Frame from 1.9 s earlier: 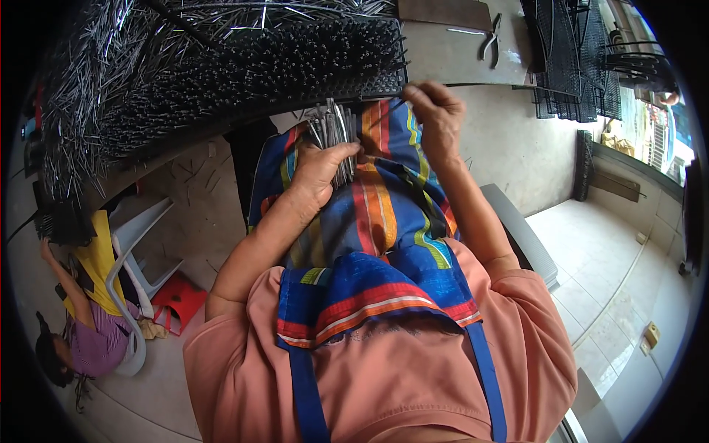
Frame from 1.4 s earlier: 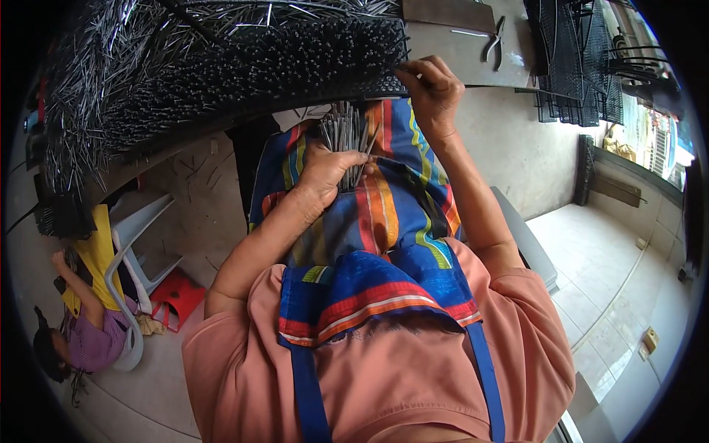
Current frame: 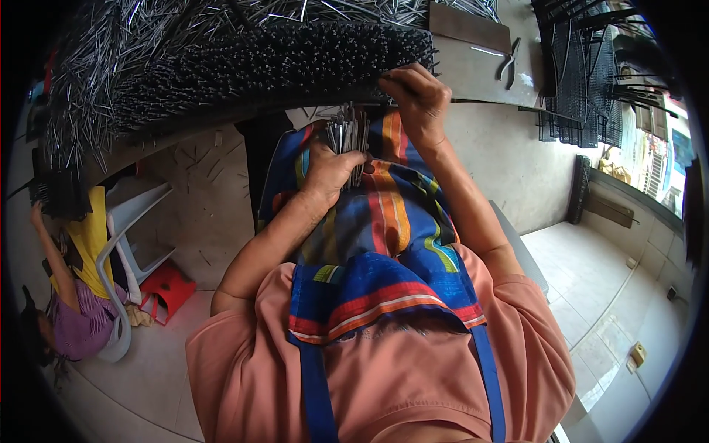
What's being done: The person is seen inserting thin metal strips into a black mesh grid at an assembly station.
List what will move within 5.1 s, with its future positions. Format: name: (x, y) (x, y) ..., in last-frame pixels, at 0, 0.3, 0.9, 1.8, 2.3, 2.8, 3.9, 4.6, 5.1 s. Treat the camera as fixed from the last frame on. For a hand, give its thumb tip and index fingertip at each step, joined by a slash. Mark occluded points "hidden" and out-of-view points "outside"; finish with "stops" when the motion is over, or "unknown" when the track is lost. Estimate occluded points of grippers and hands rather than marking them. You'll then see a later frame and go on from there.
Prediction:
right hand: (388, 82)/(390, 75) (382, 77)/(382, 67) (380, 87)/(372, 69) (402, 83)/(403, 76) (390, 85)/(389, 74) (422, 102)/(422, 104) (398, 102)/(401, 101) (378, 88)/(382, 81) (368, 83)/(367, 77)

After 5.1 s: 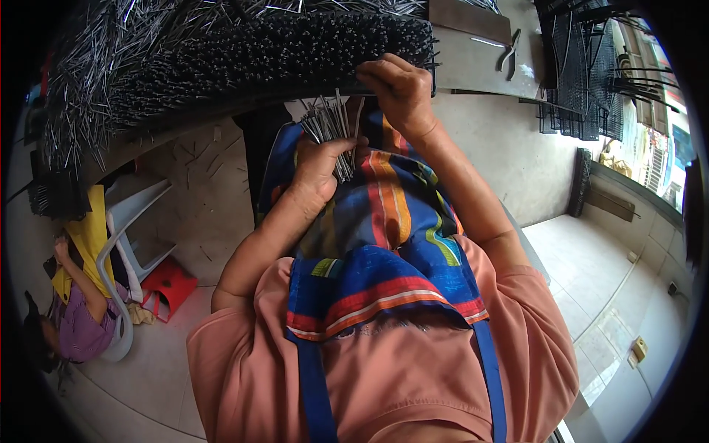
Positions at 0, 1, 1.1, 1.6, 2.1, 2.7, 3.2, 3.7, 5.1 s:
bundle of thin metal strips: (332, 128) (337, 129) (338, 130) (340, 133) (344, 129) (347, 133) (359, 132) (358, 128) (370, 127)
left hand: (354, 141)/(356, 125) (361, 141)/(362, 126) (361, 143)/(362, 123) (362, 144)/(362, 127) (370, 138)/(370, 123) (361, 150)/(361, 136) (378, 153)/(382, 128) (377, 143)/(374, 125) (394, 143)/(393, 133)
right hand: (367, 73)/(366, 66) (406, 74)/(410, 72) (404, 70)/(407, 66) (384, 75)/(388, 67) (388, 108)/(388, 109) (399, 77)/(403, 73) (384, 123)/(386, 124) (384, 125)/(390, 130) (447, 74)/(447, 70)

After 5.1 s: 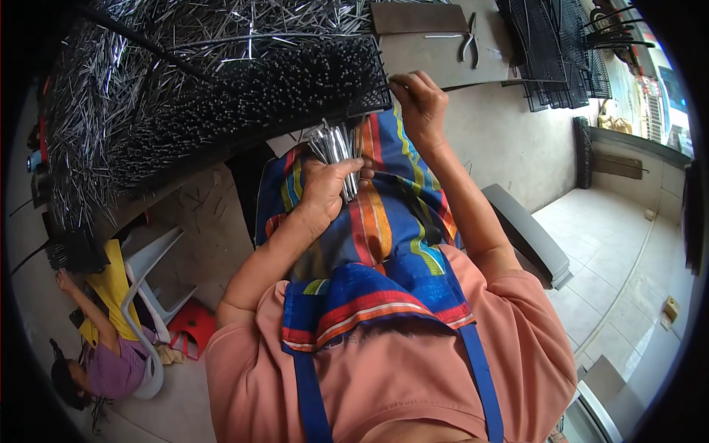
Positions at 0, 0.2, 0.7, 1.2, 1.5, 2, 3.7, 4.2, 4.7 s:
thin metal strip: hidden hidden hidden hidden (365, 140) (392, 114) hidden hidden hidden
right hand: (398, 83)/(397, 79) (391, 86)/(391, 82) (391, 102)/(395, 89) (388, 82)/(393, 78) (391, 93)/(398, 84) (397, 106)/(396, 113) (369, 134)/(372, 133) (401, 78)/(406, 75) (386, 106)/(390, 93)

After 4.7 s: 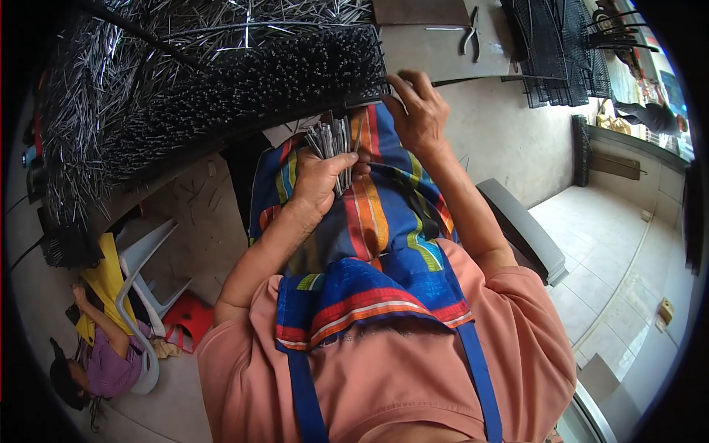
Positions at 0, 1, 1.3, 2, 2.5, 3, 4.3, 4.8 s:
bundle of thin metal strips: (332, 145) (331, 146) (331, 146) (337, 147) (332, 146) (332, 144) (305, 147) (234, 177)
left hand: (356, 155)/(357, 146) (352, 154)/(354, 142) (353, 153)/(355, 140) (359, 155)/(358, 136) (352, 153)/(356, 143) (354, 152)/(358, 144) (333, 140)/(330, 140) (249, 161)/(252, 159)
right hand: (386, 95)/(390, 82) (380, 80)/(385, 77) (371, 85)/(375, 79) (360, 132)/(363, 132) (395, 76)/(399, 73) (384, 84)/(386, 78) (400, 85)/(401, 80) (404, 82)/(404, 75)

